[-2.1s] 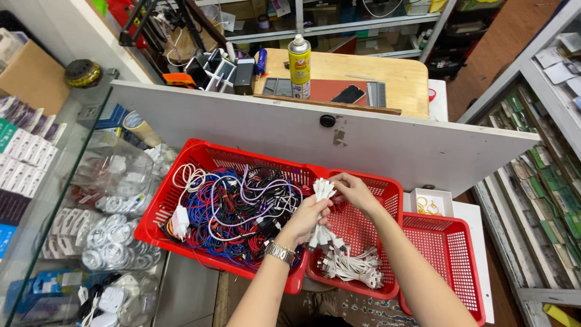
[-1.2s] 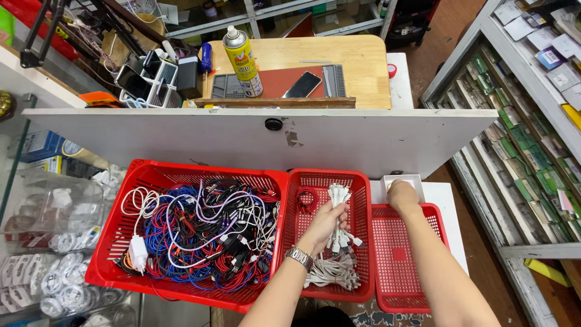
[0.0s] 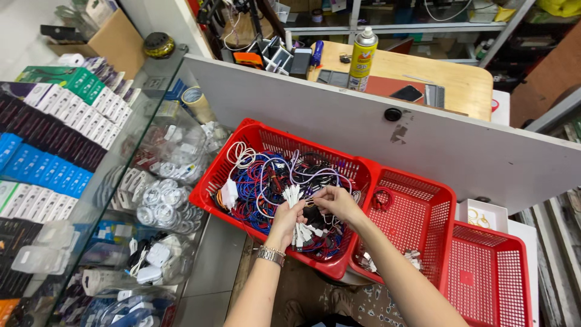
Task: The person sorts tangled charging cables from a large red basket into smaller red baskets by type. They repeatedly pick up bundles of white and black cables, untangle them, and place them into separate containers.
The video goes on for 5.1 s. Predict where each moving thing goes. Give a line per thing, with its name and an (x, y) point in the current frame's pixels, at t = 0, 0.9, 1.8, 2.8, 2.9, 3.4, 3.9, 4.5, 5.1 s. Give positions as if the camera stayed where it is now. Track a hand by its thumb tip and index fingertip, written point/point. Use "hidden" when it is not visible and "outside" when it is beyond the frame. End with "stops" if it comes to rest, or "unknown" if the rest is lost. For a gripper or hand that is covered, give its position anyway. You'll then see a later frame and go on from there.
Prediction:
thick bundle of short white cables: (297, 215) (292, 211) (314, 207) (311, 209) (310, 202) (265, 209) (221, 222) (199, 223) (185, 209)
yellow rubber band: (308, 200) (294, 199) hidden hidden hidden hidden hidden hidden hidden
left hand: (304, 201)/(304, 204) (297, 199)/(298, 202) (315, 210)/(320, 212) (311, 214)/(313, 211) (309, 214)/(311, 210) (256, 193)/(267, 193) (204, 213)/(214, 206) (181, 215)/(190, 208) (186, 203)/(192, 197)
right hand: (316, 200)/(316, 200) (305, 196)/(306, 200) (308, 204)/(311, 195) (311, 195)/(301, 185) (302, 200)/(297, 191) (275, 180)/(272, 174) (229, 242)/(227, 230) (222, 221)/(218, 222) (196, 224)/(203, 215)

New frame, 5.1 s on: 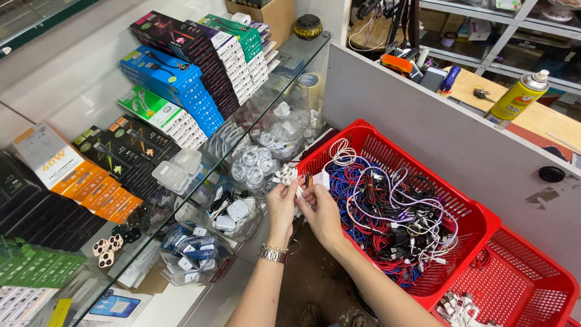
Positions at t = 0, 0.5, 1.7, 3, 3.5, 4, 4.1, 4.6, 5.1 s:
thick bundle of short white cables: (292, 186) (287, 191) (447, 223) outside outside (499, 317) stops
loose bunch of short white cables: hidden hidden hidden hidden hidden hidden hidden (426, 202) (382, 161)
left hand: (295, 181)/(300, 178) (280, 179)/(286, 174) (407, 201)/(415, 197) outside/(483, 322) outside/(493, 316) (405, 219)/(407, 218) (397, 215)/(400, 214) (421, 201)/(431, 201) (385, 155)/(392, 162)
right hand: (297, 204)/(306, 198) (298, 202)/(298, 205) (431, 238)/(413, 226) outside outside/(492, 314) (441, 237)/(439, 235) (427, 236)/(429, 234) (427, 204)/(428, 216) (421, 242)/(421, 238)

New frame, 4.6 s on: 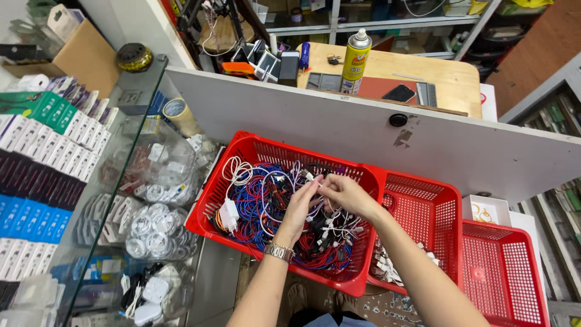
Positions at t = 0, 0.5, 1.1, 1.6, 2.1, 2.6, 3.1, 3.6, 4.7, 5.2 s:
loose bunch of short white cables: (317, 183) (263, 165) (291, 186) (305, 185) (287, 189) (258, 196) (293, 201) (304, 194) (273, 189) (286, 197)
left hand: (313, 184)/(322, 178) (262, 158)/(272, 161) (281, 181)/(295, 177) (301, 178)/(312, 180) (263, 173)/(272, 175) (252, 182)/(257, 186) (291, 187)/(303, 188) (300, 182)/(316, 178) (258, 168)/(268, 178) (277, 178)/(287, 187)
right hand: (318, 185)/(325, 194) (333, 215)/(333, 212) (316, 186)/(318, 191) (308, 198)/(310, 200) (326, 202)/(324, 215) (330, 232)/(336, 225) (334, 179)/(338, 182) (307, 188)/(309, 186) (336, 201)/(338, 202) (341, 200)/(345, 205)

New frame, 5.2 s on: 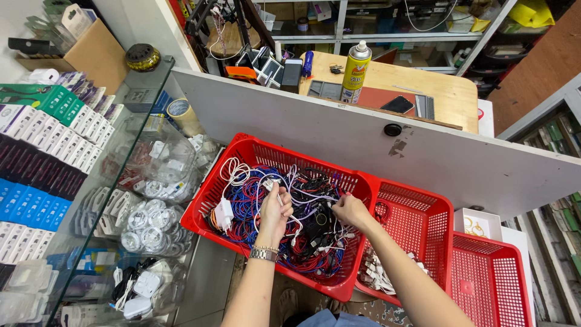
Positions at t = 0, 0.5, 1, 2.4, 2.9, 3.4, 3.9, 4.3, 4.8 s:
loose bunch of short white cables: (281, 202) (297, 208) (295, 212) (299, 194) (303, 193) (303, 194) (291, 213) (287, 207) (294, 205)
left hand: (274, 183)/(283, 192) (294, 191)/(306, 196) (291, 191)/(303, 198) (263, 195)/(274, 201) (270, 202)/(280, 202) (309, 205)/(297, 174) (288, 198)/(294, 199) (288, 195)/(293, 196) (290, 195)/(294, 190)
right hand: (336, 208)/(341, 214) (328, 201)/(327, 207) (329, 160)/(326, 164) (325, 183)/(317, 183) (322, 179)/(318, 178) (304, 198)/(305, 191) (332, 244)/(336, 240) (326, 206)/(330, 212) (351, 158)/(345, 161)

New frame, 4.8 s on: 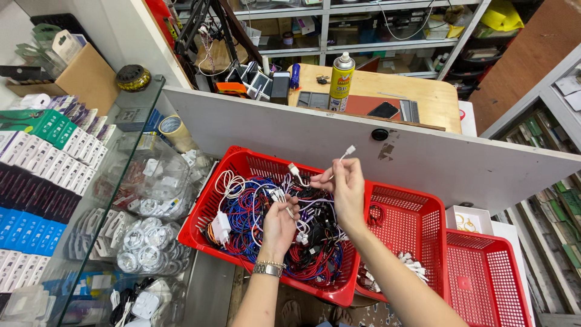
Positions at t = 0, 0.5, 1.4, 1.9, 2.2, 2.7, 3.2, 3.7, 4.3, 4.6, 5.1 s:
loose bunch of short white cables: (289, 212) (295, 207) (299, 192) (269, 195) (275, 202) (281, 204) (284, 207) (286, 210) (285, 206) (278, 199) (283, 200)
left hand: (284, 203)/(288, 198) (286, 198)/(293, 194) (291, 179)/(302, 184) (253, 173)/(264, 183) (267, 183)/(275, 194) (283, 190)/(284, 199) (288, 190)/(286, 201) (296, 198)/(297, 201) (296, 199)/(298, 199) (284, 186)/(288, 189) (291, 190)/(295, 191)
right hand: (339, 161)/(334, 166) (330, 185)/(326, 188) (305, 200)/(309, 210) (339, 227)/(337, 221) (344, 232)/(350, 232) (341, 224)/(335, 222) (336, 202)/(331, 196) (320, 189)/(321, 191) (298, 187)/(294, 181) (298, 194)/(291, 179) (298, 211)/(302, 207)

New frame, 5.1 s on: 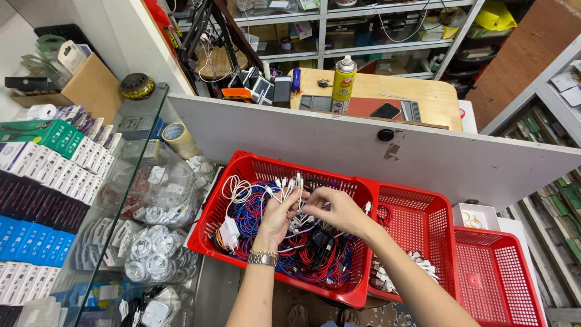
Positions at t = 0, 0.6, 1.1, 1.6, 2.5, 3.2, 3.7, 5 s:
loose bunch of short white cables: (290, 202) (287, 194) (303, 196) (295, 199) (263, 215) (265, 219) (268, 219) (276, 220)
left hand: (298, 191)/(302, 192) (291, 183)/(300, 183) (306, 186)/(317, 187) (291, 182)/(295, 188) (253, 192)/(263, 205) (254, 195)/(263, 207) (283, 208)/(282, 209) (276, 200)/(286, 201)
right hand: (306, 211)/(310, 208) (316, 191)/(313, 185) (308, 184)/(314, 174) (304, 216)/(302, 209) (331, 223)/(330, 219) (331, 215)/(333, 215) (298, 202)/(300, 206) (328, 226)/(328, 220)

